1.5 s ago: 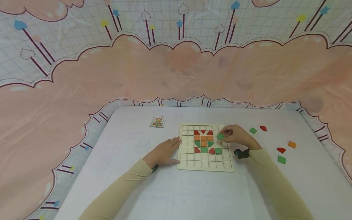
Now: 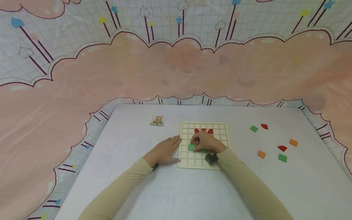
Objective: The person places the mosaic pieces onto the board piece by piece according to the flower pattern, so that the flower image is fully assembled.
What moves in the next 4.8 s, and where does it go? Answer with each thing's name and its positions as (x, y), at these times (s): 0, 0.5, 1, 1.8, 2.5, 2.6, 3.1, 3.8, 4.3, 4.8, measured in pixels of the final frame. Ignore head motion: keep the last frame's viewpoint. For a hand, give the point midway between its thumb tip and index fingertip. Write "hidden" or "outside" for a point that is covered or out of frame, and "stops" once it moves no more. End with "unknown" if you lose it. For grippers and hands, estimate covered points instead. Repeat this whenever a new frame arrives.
right hand: (189, 148) (188, 149) (190, 147) (220, 139) (248, 146) (251, 147) (259, 137) (253, 132) stops

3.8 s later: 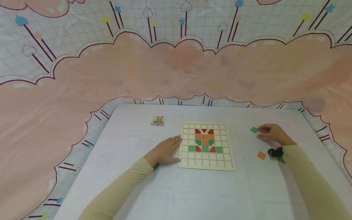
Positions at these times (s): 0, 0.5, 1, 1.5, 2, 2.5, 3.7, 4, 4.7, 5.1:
green square tile: (254, 130) (253, 130) (253, 130) (239, 133) (216, 145) (207, 154) stops
orange square tile: (261, 155) (261, 155) (261, 155) (261, 155) (261, 155) (261, 155) (261, 155) (261, 155) (257, 154) (249, 148)
right hand: (253, 133) (252, 132) (250, 132) (237, 134) (214, 146) (204, 155) (240, 150) (254, 155) (253, 155) (246, 149)

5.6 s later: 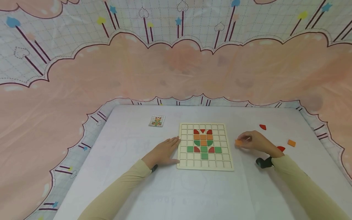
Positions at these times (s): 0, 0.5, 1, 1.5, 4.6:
orange square tile: (239, 143) (224, 147) (213, 156) stops
right hand: (235, 144) (220, 148) (210, 157) (208, 158) (281, 140)

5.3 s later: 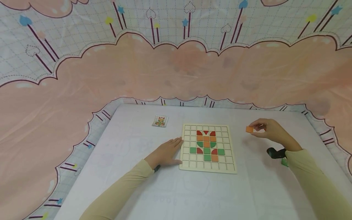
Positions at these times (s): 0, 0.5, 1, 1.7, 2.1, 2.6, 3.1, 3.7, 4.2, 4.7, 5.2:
orange square tile: (250, 130) (219, 141) (204, 151) (200, 156) stops
right hand: (247, 131) (216, 142) (202, 152) (197, 158) (197, 159) (200, 156) (222, 144) (263, 128) (264, 130) stops

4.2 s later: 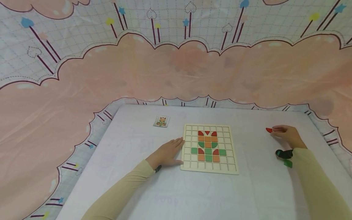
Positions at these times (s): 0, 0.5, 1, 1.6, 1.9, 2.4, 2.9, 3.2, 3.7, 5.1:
right hand: (267, 130) (265, 132) (266, 133) (263, 136) (260, 133) (262, 135) (263, 135) (263, 134) (261, 134) (260, 135)

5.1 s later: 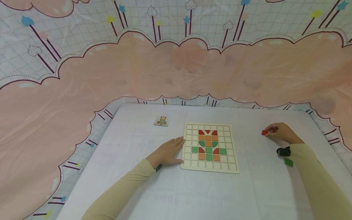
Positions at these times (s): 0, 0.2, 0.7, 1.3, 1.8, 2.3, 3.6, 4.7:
red quarter-circle tile: (265, 133) (265, 132) (262, 133) (234, 147) (224, 157) stops
right hand: (261, 134) (260, 134) (257, 135) (229, 149) (220, 159) (221, 159) (228, 153) (285, 154)

